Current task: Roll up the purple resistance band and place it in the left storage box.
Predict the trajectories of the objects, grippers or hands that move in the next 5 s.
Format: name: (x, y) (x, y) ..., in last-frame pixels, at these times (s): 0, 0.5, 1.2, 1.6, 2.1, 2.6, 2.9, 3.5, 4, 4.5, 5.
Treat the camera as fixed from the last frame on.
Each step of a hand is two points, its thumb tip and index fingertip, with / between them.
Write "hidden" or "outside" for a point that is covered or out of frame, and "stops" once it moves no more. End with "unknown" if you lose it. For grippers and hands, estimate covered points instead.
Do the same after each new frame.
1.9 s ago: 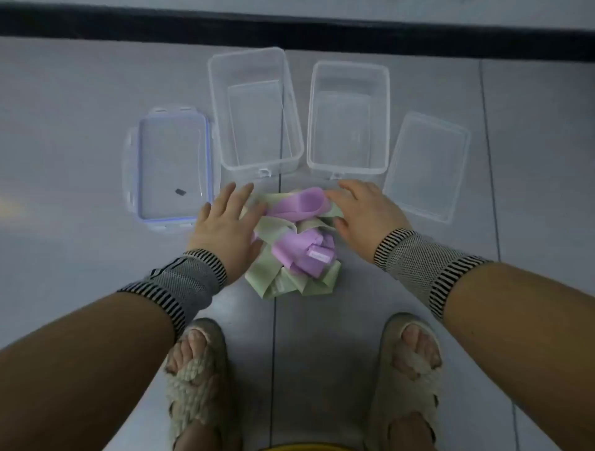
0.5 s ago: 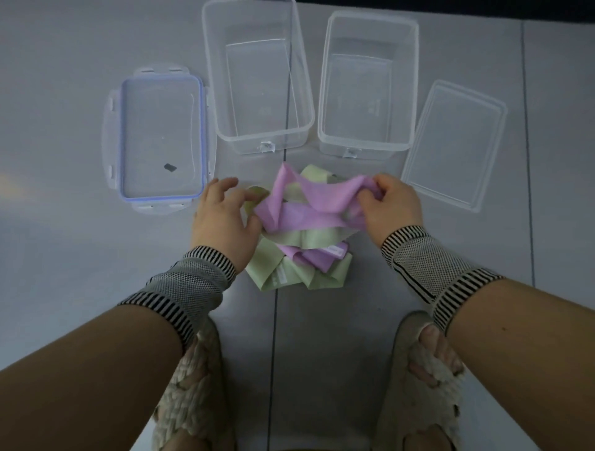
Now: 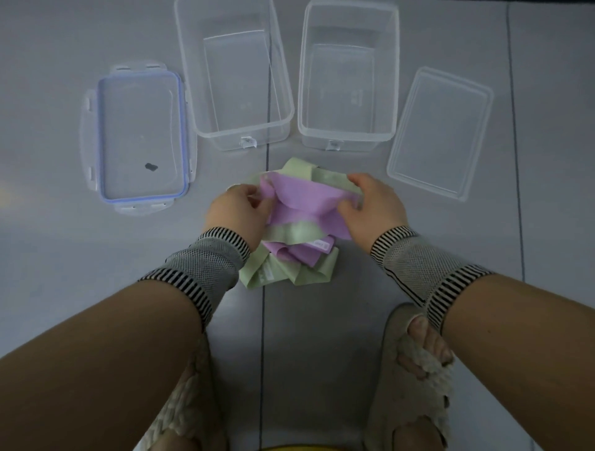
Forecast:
purple resistance band: (307, 202) (312, 204) (308, 210) (316, 212) (316, 216) (311, 180) outside hidden hidden hidden hidden
left hand: (271, 194)/(255, 188) (296, 214)/(287, 212) (256, 213)/(248, 191) (279, 216)/(284, 197) (281, 217)/(288, 201) (298, 156)/(307, 144) outside unknown
right hand: (343, 198)/(349, 175) (338, 199)/(339, 197) (384, 210)/(383, 214) (355, 212)/(352, 212) (342, 208)/(341, 213) (328, 137)/(324, 129) outside unknown

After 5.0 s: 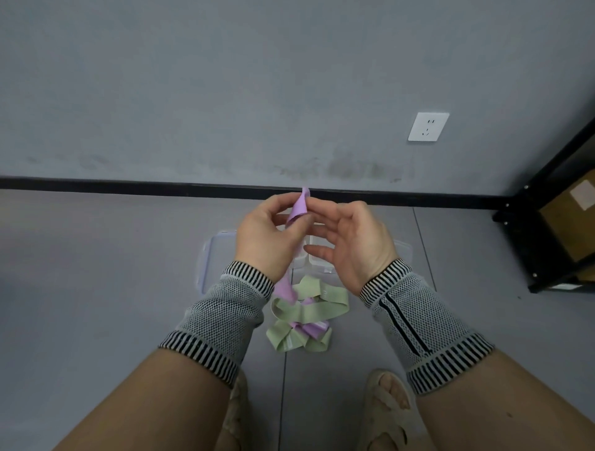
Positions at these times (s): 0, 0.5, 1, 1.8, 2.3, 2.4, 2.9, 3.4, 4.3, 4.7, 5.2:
purple resistance band: (298, 208) (307, 236) (307, 235) (309, 242) (307, 246) (305, 251) (302, 250) (305, 249) (311, 253) (314, 242) (307, 242)
left hand: (310, 212)/(308, 195) (295, 205)/(310, 205) (301, 199)/(306, 202) (306, 205)/(310, 204) (308, 209)/(311, 214) (307, 211)/(309, 217) (305, 209)/(309, 220) (305, 210)/(307, 214) (307, 215)/(312, 213) (312, 217)/(310, 202) (302, 212)/(313, 209)
right hand: (334, 208)/(299, 201) (318, 204)/(312, 199) (321, 202)/(320, 199) (321, 206)/(322, 202) (315, 209)/(313, 205) (316, 211)/(311, 207) (312, 215)/(304, 214) (315, 203)/(310, 208) (316, 216)/(317, 216) (317, 213)/(321, 208) (313, 215)/(319, 210)

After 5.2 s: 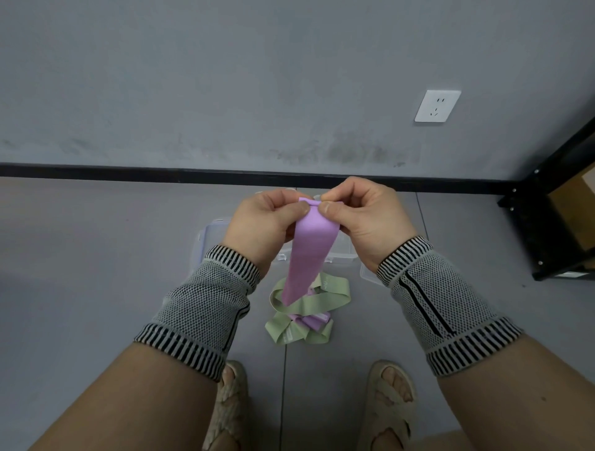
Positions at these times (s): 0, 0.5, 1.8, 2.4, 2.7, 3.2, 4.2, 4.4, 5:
left hand: (305, 206)/(317, 204) (307, 204)/(309, 200) (309, 205)/(305, 194) (305, 204)/(304, 196) (305, 205)/(304, 195) (304, 202)/(301, 197) (303, 204)/(303, 196) (299, 203)/(298, 195) (301, 208)/(304, 197)
right hand: (318, 210)/(324, 205) (318, 210)/(318, 195) (319, 206)/(322, 201) (324, 205)/(333, 192) (323, 198)/(330, 201) (324, 203)/(325, 198) (324, 205)/(329, 196) (323, 201)/(330, 195) (313, 211)/(313, 198)

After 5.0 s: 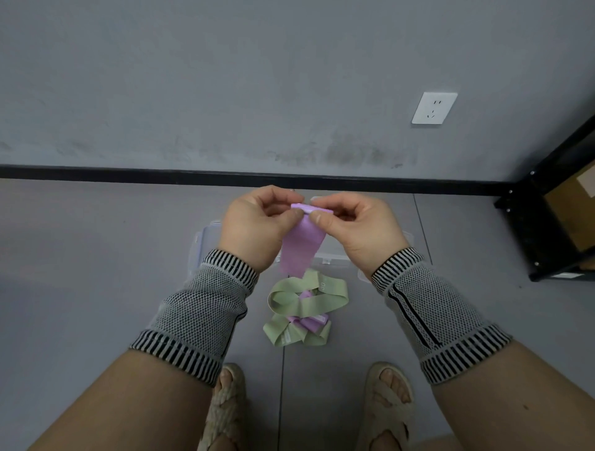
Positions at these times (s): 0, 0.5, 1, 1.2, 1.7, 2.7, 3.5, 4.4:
purple resistance band: (303, 237) (309, 234) (296, 239) (295, 242) (298, 237) (280, 248) (285, 245) (289, 248)
left hand: (298, 210)/(301, 199) (302, 213)/(308, 202) (300, 204)/(301, 200) (302, 210)/(308, 207) (300, 221)/(304, 221) (294, 216)/(293, 225) (296, 228)/(287, 237) (310, 223)/(296, 232)
right hand: (310, 214)/(311, 201) (323, 201)/(325, 204) (306, 220)/(314, 217) (306, 227)/(316, 223) (319, 218)/(330, 213) (294, 263)/(286, 213) (300, 261)/(297, 219) (302, 259)/(296, 220)

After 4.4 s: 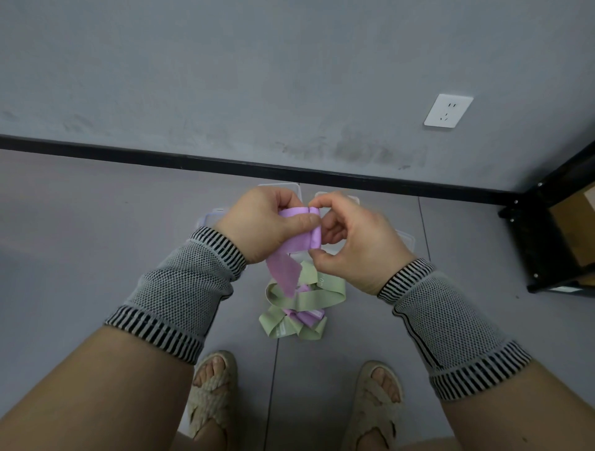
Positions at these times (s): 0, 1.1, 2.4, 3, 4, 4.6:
purple resistance band: (296, 238) (300, 233) (301, 235) (310, 223) (299, 227) (301, 222)
left hand: (320, 214)/(304, 223) (297, 212)/(292, 221) (310, 214)/(308, 219) (321, 199)/(304, 217) (305, 214)/(292, 222) (322, 203)/(297, 208)
right hand: (309, 250)/(306, 211) (319, 229)/(314, 200) (321, 227)/(312, 214) (320, 219)/(325, 210) (314, 243)/(313, 198) (311, 243)/(312, 200)

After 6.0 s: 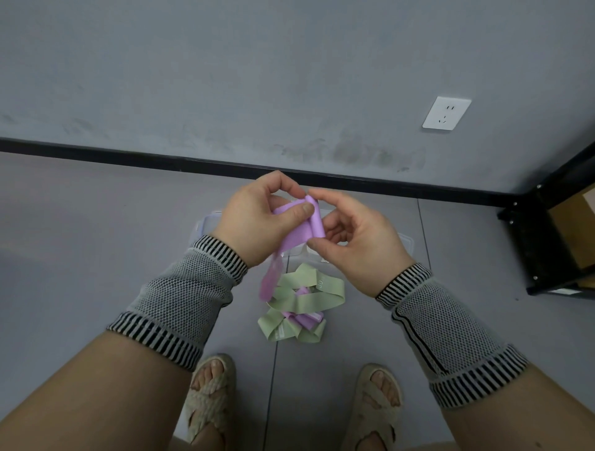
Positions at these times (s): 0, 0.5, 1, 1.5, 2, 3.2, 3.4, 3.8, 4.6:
purple resistance band: (298, 227) (297, 223) (294, 222) (294, 223) (303, 215) (306, 216) (306, 216) (305, 220) (299, 221)
left hand: (312, 204)/(303, 200) (312, 203)/(303, 195) (308, 202)/(302, 194) (303, 202)/(299, 194) (291, 203)/(295, 196) (300, 203)/(325, 180) (301, 203)/(329, 181) (301, 204)/(320, 171) (299, 204)/(314, 188)
right hand: (308, 240)/(304, 190) (307, 230)/(316, 181) (311, 221)/(307, 187) (312, 215)/(305, 189) (333, 206)/(331, 184) (323, 209)/(337, 207) (329, 201)/(336, 198) (323, 206)/(325, 199) (317, 214)/(322, 205)

